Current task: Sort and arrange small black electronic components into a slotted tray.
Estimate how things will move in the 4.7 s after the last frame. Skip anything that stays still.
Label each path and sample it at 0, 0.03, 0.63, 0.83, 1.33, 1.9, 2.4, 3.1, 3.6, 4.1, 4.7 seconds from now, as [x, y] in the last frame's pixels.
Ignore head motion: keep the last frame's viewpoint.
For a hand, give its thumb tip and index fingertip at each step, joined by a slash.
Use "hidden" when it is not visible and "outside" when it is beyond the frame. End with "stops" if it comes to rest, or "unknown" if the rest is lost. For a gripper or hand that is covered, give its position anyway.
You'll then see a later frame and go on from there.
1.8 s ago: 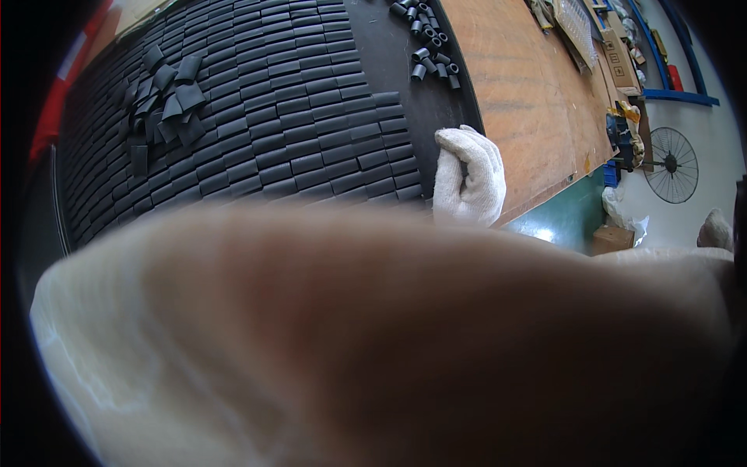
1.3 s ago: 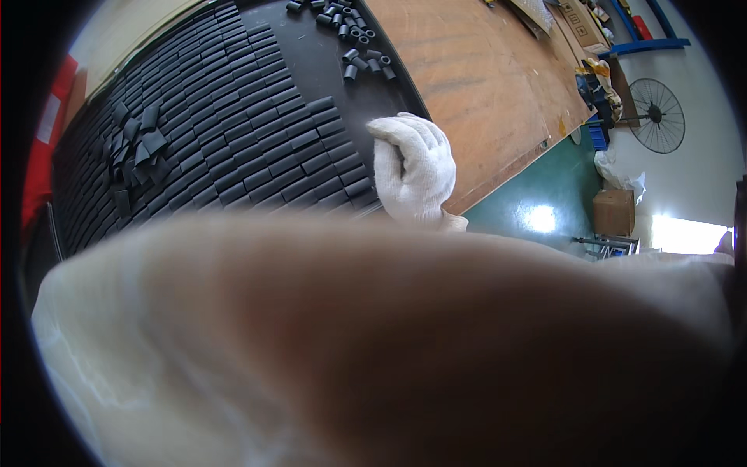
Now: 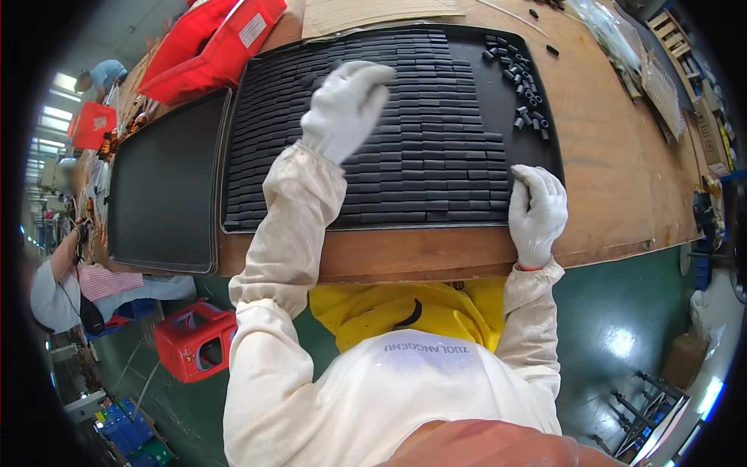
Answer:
handful of flat black sleeves: [334, 89] [334, 89] [334, 89] [334, 89] [334, 89] [306, 75] [308, 64] [325, 72] [337, 86] [468, 104] [471, 119]
left hand: [391, 90]/[396, 77] [375, 85]/[378, 75] [350, 96]/[351, 79] [361, 97]/[346, 62] [325, 78]/[323, 44] [292, 61]/[307, 50] [314, 71]/[314, 52] [311, 59]/[332, 51] [339, 68]/[350, 53] [464, 61]/[489, 86] [468, 85]/[490, 101]

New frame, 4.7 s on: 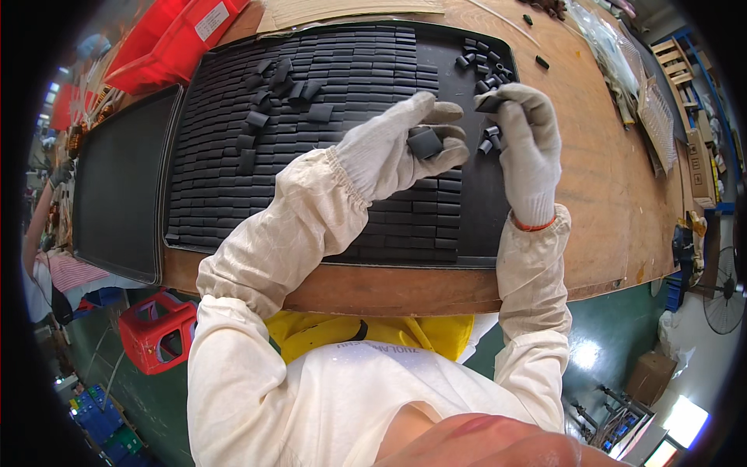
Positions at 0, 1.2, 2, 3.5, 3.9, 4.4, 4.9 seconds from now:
handful of flat black sleeves: [424, 144] hidden hidden hidden hidden [401, 135] [421, 160]
flat black sleeve: [488, 104] [455, 127] [433, 93] [460, 130] [460, 135] [449, 152] hidden
small black hollow cylinder: hidden hidden [487, 134] [470, 127] [465, 136] [453, 152] hidden
left hand: [427, 101]/[454, 120] [444, 114]/[453, 118] [423, 98]/[426, 97] [456, 136]/[454, 128] [458, 139]/[453, 130] [417, 83]/[444, 111] [421, 87]/[461, 127]
right hand: [504, 107]/[498, 92] [476, 122]/[467, 109] [487, 146]/[500, 135] [472, 144]/[478, 125] [466, 144]/[470, 120] [466, 155]/[460, 143] [455, 149]/[457, 130]

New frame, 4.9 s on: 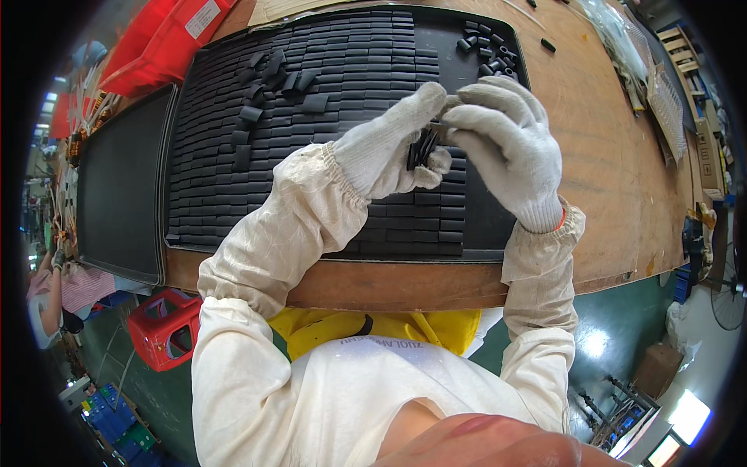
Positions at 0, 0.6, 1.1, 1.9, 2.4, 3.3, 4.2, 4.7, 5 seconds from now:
flat black sleeve: [439, 126] [453, 126] [465, 126] [460, 113] [461, 120] [459, 113] hidden hidden [455, 141]
flat black sleeve: hidden hidden hidden hidden hidden hidden [437, 122] [467, 127] [462, 114]
small black hollow cylinder: hidden hidden hidden hidden [484, 105] [462, 112] hidden hidden hidden
left hand: [417, 70]/[464, 112] [449, 113]/[469, 125] [455, 122]/[467, 130] [449, 114]/[458, 114] [455, 124]/[453, 115] [454, 122]/[451, 112] [408, 65]/[461, 106] [456, 122]/[466, 121] [450, 115]/[462, 116]
right hand: [458, 135]/[459, 115] [459, 139]/[462, 126] [476, 126]/[475, 111] [495, 117]/[509, 107] [487, 113]/[489, 93] [474, 128]/[471, 104] [459, 130]/[460, 109] [483, 126]/[479, 110] [511, 108]/[515, 95]

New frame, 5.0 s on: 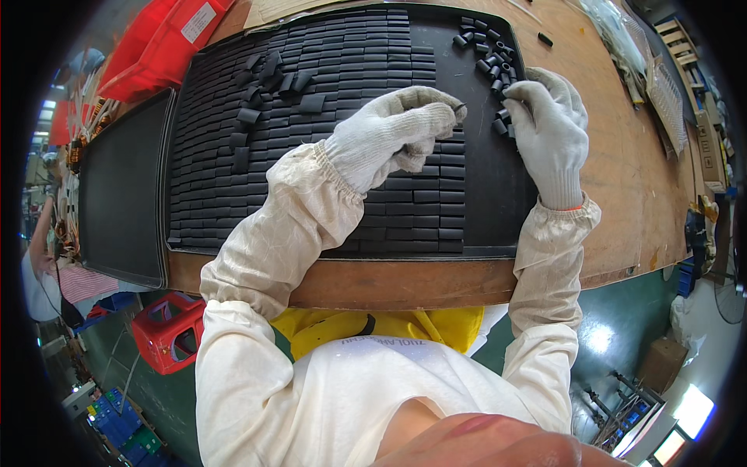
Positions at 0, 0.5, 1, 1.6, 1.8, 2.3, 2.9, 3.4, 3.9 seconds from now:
handful of flat black sleeves: hidden hidden hidden hidden hidden hidden hidden [396, 120] [411, 127]
flat black sleeve: [460, 110] [459, 110] [459, 112] [462, 118] [463, 121] [462, 116] [456, 114] [451, 126] hidden
small black hollow cylinder: hidden hidden [499, 116] [486, 105] [482, 104] [485, 109] [465, 113] hidden hidden
left hand: [447, 111]/[460, 112] [445, 110]/[459, 110] [448, 113]/[460, 111] [453, 122]/[457, 116] [456, 127]/[458, 120] [453, 121]/[454, 113] [456, 119]/[454, 108] [419, 79]/[432, 75] [403, 61]/[448, 101]
right hand: [509, 103]/[512, 89] [495, 133]/[498, 119] [503, 126]/[510, 117] [485, 117]/[490, 98] [492, 112]/[491, 90] [495, 115]/[498, 95] [467, 129]/[469, 106] [481, 113]/[475, 96] [469, 117]/[463, 89]

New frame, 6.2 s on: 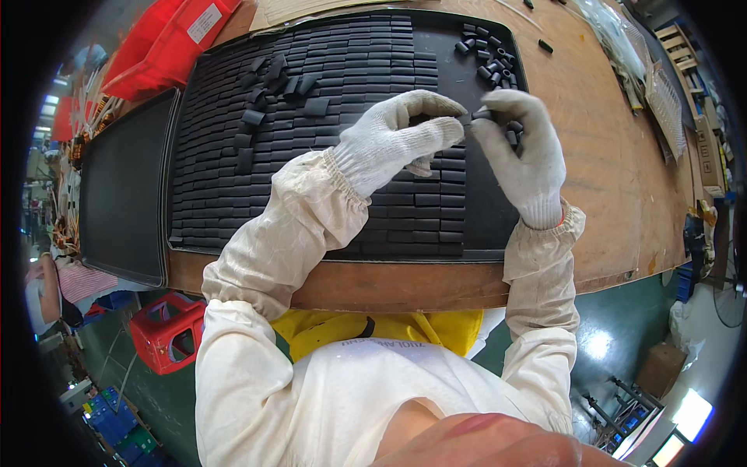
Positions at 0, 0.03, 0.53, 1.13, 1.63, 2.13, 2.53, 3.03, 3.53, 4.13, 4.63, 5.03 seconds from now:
flat black sleeve: [465, 119] [465, 119] [460, 119] [458, 121] [457, 101] [456, 109] hidden hidden hidden hidden hidden hidden
flat black sleeve: hidden hidden hidden hidden hidden hidden hidden hidden [476, 113] [481, 124] [473, 97] [450, 96]
small black hollow cylinder: [481, 114] [487, 113] [491, 110] [466, 119] hidden hidden hidden hidden hidden hidden hidden hidden
small black hollow cylinder: hidden hidden hidden hidden hidden hidden hidden hidden hidden [493, 116] [477, 95] [454, 97]
left hand: [460, 127]/[457, 114] [460, 127]/[458, 114] [453, 124]/[456, 116] [454, 124]/[456, 113] [450, 107]/[447, 89] [449, 109]/[453, 97] [456, 109]/[467, 95] [440, 95]/[453, 97] [460, 111]/[470, 111] [470, 130]/[473, 123] [461, 103]/[463, 97] [444, 99]/[445, 81]
right hand: [472, 131]/[473, 107] [476, 127]/[482, 101] [493, 122]/[504, 96] [476, 129]/[474, 113] [519, 99]/[520, 89] [514, 122]/[522, 118] [509, 122]/[521, 121] [490, 111]/[494, 94] [486, 121]/[487, 103] [503, 114]/[501, 99] [501, 112]/[499, 95] [514, 105]/[518, 83]

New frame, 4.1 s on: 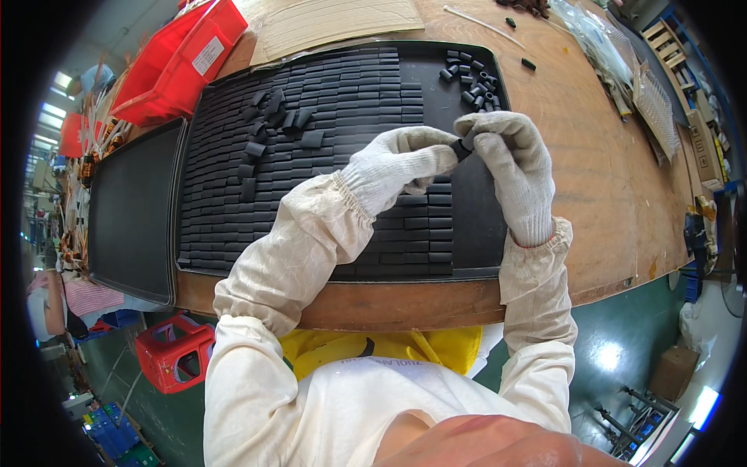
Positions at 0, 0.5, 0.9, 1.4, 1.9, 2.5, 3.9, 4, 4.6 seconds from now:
flat black sleeve: [461, 148] [454, 123] [436, 124] [438, 128] [437, 127] hidden hidden hidden hidden
flat black sleeve: hidden hidden hidden hidden hidden [443, 143] [455, 142] [458, 140] [435, 106]
small black hollow cylinder: [470, 140] [457, 121] [440, 124] hidden hidden hidden hidden hidden hidden
small black hollow cylinder: hidden hidden hidden hidden [478, 139] hidden [462, 139] [466, 133] [439, 106]
left hand: [450, 155]/[455, 148] [442, 130]/[446, 124] [430, 126]/[430, 109] [436, 133]/[439, 116] [424, 128]/[428, 116] [402, 83]/[451, 120] [451, 144]/[452, 141] [451, 145]/[453, 142] [432, 113]/[431, 101]
right hand: [480, 137]/[476, 124] [478, 135]/[476, 119] [494, 127]/[496, 105] [491, 164]/[495, 145] [473, 149]/[475, 131] [455, 156]/[457, 135] [463, 149]/[464, 126] [467, 147]/[468, 131] [525, 112]/[528, 100]

